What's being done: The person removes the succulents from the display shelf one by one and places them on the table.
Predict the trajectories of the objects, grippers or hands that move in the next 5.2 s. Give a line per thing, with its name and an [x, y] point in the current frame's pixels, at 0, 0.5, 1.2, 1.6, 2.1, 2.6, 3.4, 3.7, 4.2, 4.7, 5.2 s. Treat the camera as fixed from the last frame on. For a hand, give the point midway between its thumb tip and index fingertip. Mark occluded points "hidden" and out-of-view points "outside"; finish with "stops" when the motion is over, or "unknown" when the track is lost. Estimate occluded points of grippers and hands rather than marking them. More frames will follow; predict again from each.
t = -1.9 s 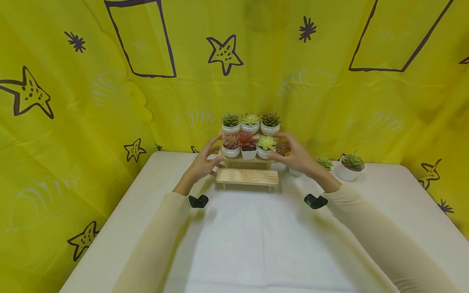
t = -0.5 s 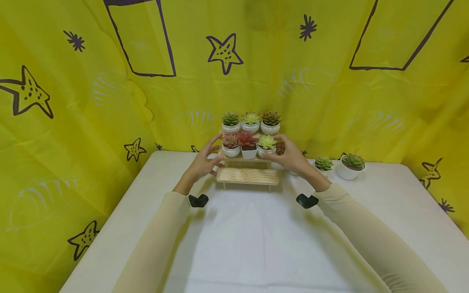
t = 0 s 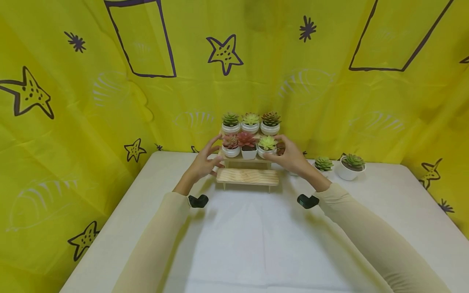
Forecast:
light green succulent in round white pot: [267, 147] [271, 148] [284, 153] [293, 159] [297, 166] [299, 174] [297, 180] stops
right hand: [271, 147] [276, 149] [288, 154] [299, 160] [303, 167] [304, 174] [303, 181] stops

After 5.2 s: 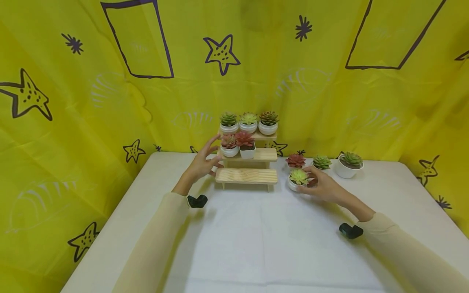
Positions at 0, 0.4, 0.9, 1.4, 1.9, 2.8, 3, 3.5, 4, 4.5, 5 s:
right hand: [303, 180] [307, 178] [308, 170] [297, 159] [279, 151] [257, 145] [254, 146] [251, 146] [250, 146] [251, 147] [254, 147]

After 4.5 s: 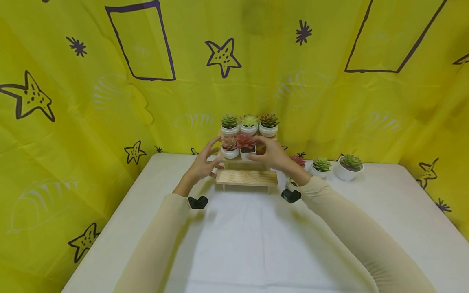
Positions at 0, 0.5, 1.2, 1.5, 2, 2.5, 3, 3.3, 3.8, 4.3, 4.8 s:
red succulent in square white pot: [247, 146] [249, 146] [264, 149] [273, 152] [295, 159] [316, 165] [324, 174] [326, 178] [324, 182] stops
right hand: [252, 149] [255, 149] [269, 153] [278, 156] [299, 163] [321, 168] [329, 176] [330, 180] [331, 184] stops

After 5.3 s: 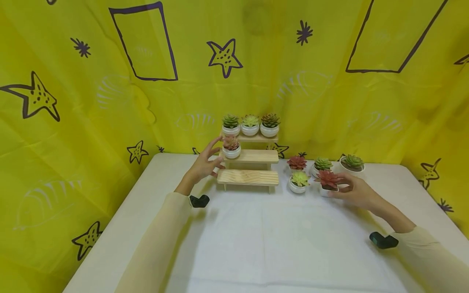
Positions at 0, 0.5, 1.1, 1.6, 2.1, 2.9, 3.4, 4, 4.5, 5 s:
right hand: [334, 185] [342, 178] [338, 163] [323, 151] [304, 146] [267, 144] [250, 146] [238, 148] stops

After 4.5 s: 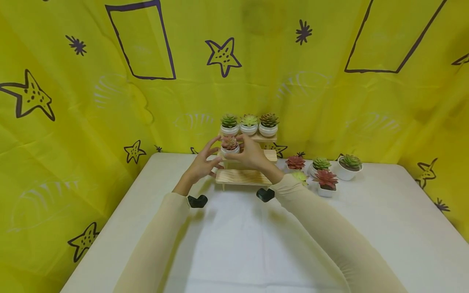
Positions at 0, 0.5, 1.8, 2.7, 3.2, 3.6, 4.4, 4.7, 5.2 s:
pink succulent in round white pot: [230, 146] [230, 147] [230, 146] [250, 150] [279, 148] [306, 148] [347, 157] [354, 163] [356, 172]
right hand: [234, 146] [234, 146] [234, 148] [253, 151] [283, 150] [311, 149] [353, 158] [359, 164] [361, 173]

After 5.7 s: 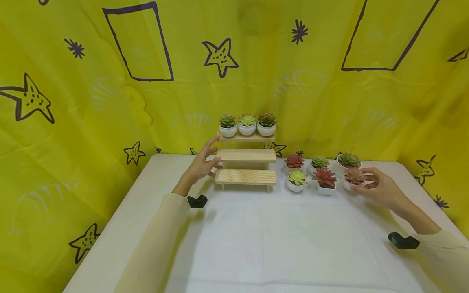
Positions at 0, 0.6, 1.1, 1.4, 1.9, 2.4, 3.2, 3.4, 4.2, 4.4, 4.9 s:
right hand: [359, 180] [359, 183] [360, 183] [360, 183] [361, 184] [362, 180] [369, 160] [364, 151] [315, 131] [304, 128] [284, 125]

